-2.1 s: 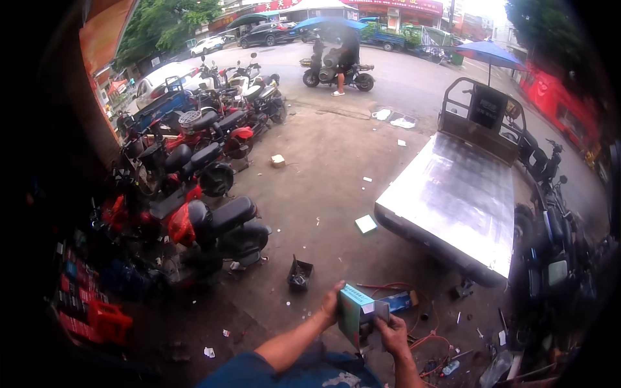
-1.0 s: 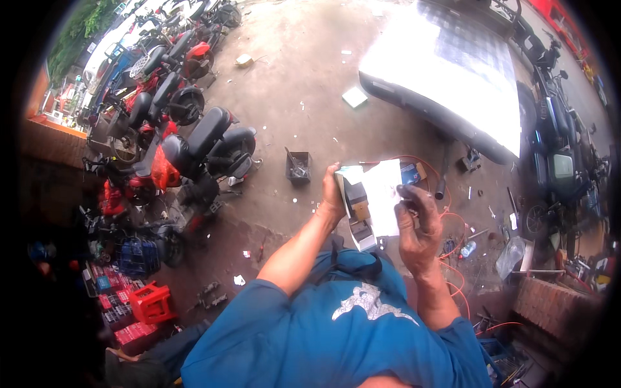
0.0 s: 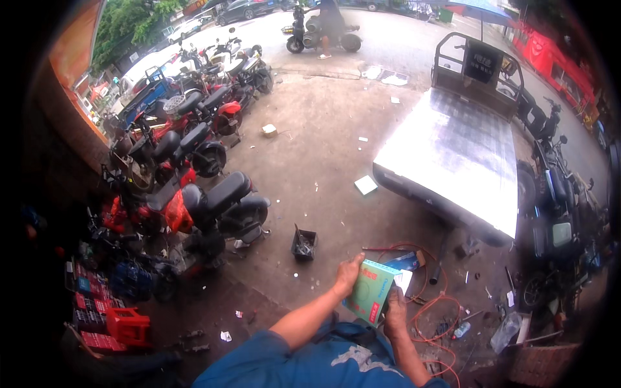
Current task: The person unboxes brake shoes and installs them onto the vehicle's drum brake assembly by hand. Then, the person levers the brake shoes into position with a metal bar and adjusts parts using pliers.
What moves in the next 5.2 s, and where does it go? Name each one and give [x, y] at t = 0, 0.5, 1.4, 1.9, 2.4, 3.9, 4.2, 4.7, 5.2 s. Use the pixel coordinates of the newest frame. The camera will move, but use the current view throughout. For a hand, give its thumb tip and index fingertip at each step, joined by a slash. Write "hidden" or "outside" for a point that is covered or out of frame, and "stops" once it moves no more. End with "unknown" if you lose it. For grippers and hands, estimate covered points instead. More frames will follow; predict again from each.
green cardboard brake shoe box: [372, 290] [379, 290] [331, 270] [343, 268] stops
new spring-linked brake shoe pair: [389, 299] [401, 297] [405, 289] [401, 292] [400, 294] [414, 300] [400, 305] [430, 321] [487, 361]
left hand: [361, 255]/[362, 266] [365, 257]/[367, 268] [319, 262]/[324, 268] [376, 276]/[385, 281] [384, 283]/[385, 279] [409, 299]/[402, 286] [394, 299]/[388, 290] [430, 304]/[421, 305] [487, 350]/[480, 349]
right hand: [394, 288]/[386, 284] [413, 289]/[402, 284] [443, 283]/[428, 278] [438, 282]/[419, 286] [438, 288]/[417, 284] [448, 295]/[430, 285] [434, 306]/[412, 303] [458, 331]/[437, 330] [507, 366]/[491, 363]

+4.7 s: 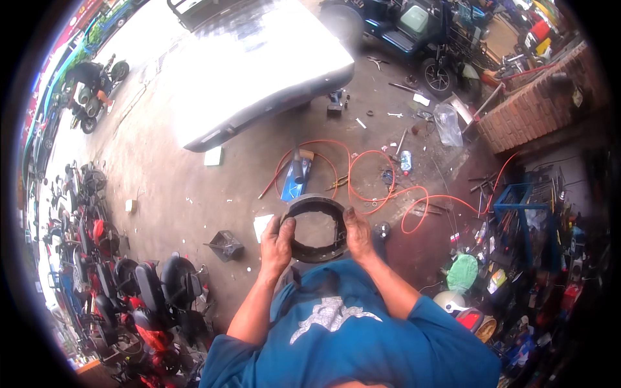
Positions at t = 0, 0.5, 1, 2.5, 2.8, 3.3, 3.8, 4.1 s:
new spring-linked brake shoe pair: [315, 229] [436, 193] [474, 168] [382, 19] [368, 8] [358, 9] [348, 1] outside
left hand: [292, 220]/[291, 225] [420, 186]/[412, 190] [477, 157]/[463, 158] [382, 20]/[373, 27] [368, 12]/[358, 18] [356, 9]/[348, 14] [352, 1]/[344, 5] [351, 2]/[345, 7]
right hand: [352, 210]/[342, 221] [466, 177]/[447, 185] [501, 165]/[483, 171] [380, 7]/[385, 13] outside/[368, 2] [358, 1]/[351, 9] outside outside

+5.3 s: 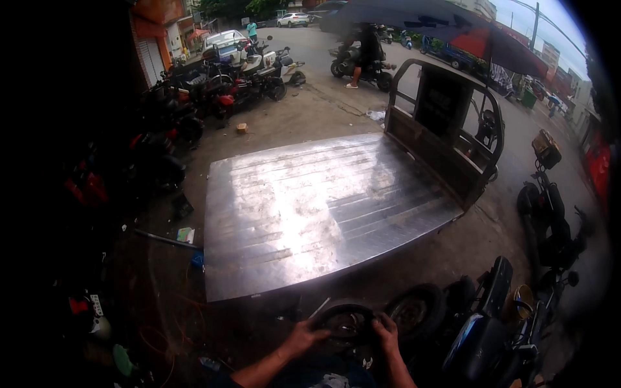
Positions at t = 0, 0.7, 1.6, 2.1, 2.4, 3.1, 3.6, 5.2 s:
new spring-linked brake shoe pair: [346, 323] [351, 321] [358, 319] [364, 324] [343, 331] [383, 321] [376, 320] [358, 311]
left hand: [330, 332]/[329, 318] [336, 330]/[334, 313] [343, 330]/[342, 318] [336, 332]/[335, 322] [333, 334]/[338, 315] [390, 307]/[391, 296] [384, 309]/[383, 293] [358, 319]/[358, 306]
right hand: [374, 322]/[370, 316] [380, 319]/[377, 311] [386, 317]/[381, 312] [387, 323]/[389, 318] [350, 335]/[359, 329] [400, 308]/[392, 310] [386, 302]/[380, 301] [359, 305]/[364, 292]

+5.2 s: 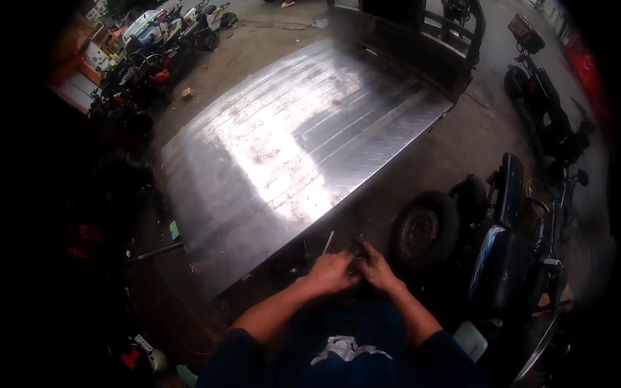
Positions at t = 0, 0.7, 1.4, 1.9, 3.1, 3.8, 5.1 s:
new spring-linked brake shoe pair: [356, 266] [353, 269] [354, 231] [348, 211] [351, 224] [345, 207] [346, 203]
left hand: [358, 278]/[354, 260] [354, 276]/[349, 265] [351, 227]/[345, 223] [337, 214]/[333, 212] [342, 224]/[340, 218] [335, 209]/[335, 205] [335, 204]/[333, 201]
right hand: [355, 259]/[358, 238] [352, 347]/[354, 345] [367, 236]/[361, 234] [363, 213]/[360, 207] [360, 216]/[361, 212] [351, 197]/[352, 190] [351, 192]/[353, 189]

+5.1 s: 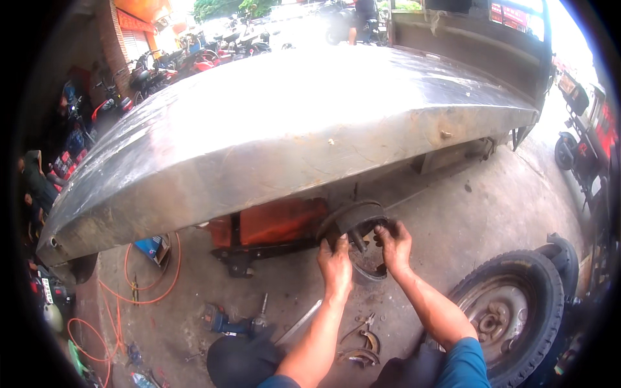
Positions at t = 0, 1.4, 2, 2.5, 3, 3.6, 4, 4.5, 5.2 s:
new spring-linked brake shoe pair: [366, 244] [356, 241] [363, 240] [357, 242] [356, 238] [355, 236] [360, 237] [354, 244] [356, 242]
left hand: [344, 236]/[343, 231] [348, 248]/[335, 249] [354, 250]/[351, 245] [350, 254]/[349, 248] [353, 252]/[350, 242] [350, 250]/[349, 243] [352, 249]/[350, 244] [352, 256]/[349, 248] [353, 256]/[349, 245]
right hand: [379, 228]/[383, 225] [385, 228]/[395, 221] [385, 241]/[383, 242] [374, 240]/[375, 235] [372, 234]/[379, 226] [370, 236]/[373, 226] [373, 233]/[377, 224] [371, 236]/[376, 227] [371, 241]/[369, 242]

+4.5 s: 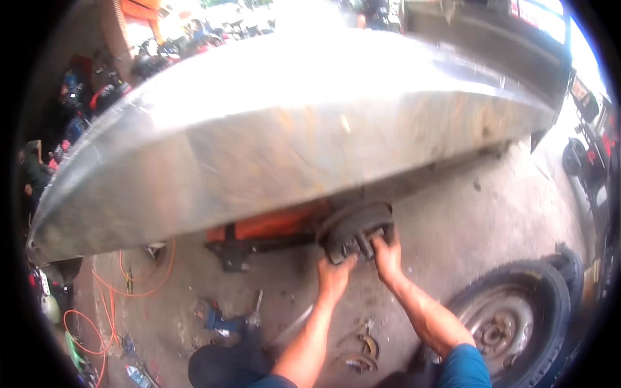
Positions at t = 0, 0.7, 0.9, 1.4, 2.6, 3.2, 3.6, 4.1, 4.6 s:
left hand: [356, 252]/[353, 242] [357, 252]/[353, 239] [355, 252]/[351, 241] [348, 245]/[331, 240] [350, 248]/[312, 242] [350, 247]/[317, 228] stops
right hand: [377, 229]/[384, 218] [378, 235]/[375, 235] [375, 233]/[374, 234] [374, 235]/[375, 240] [374, 229]/[375, 228] [376, 224]/[375, 224] [373, 225]/[373, 229] [376, 225]/[379, 228] [378, 224]/[393, 214]

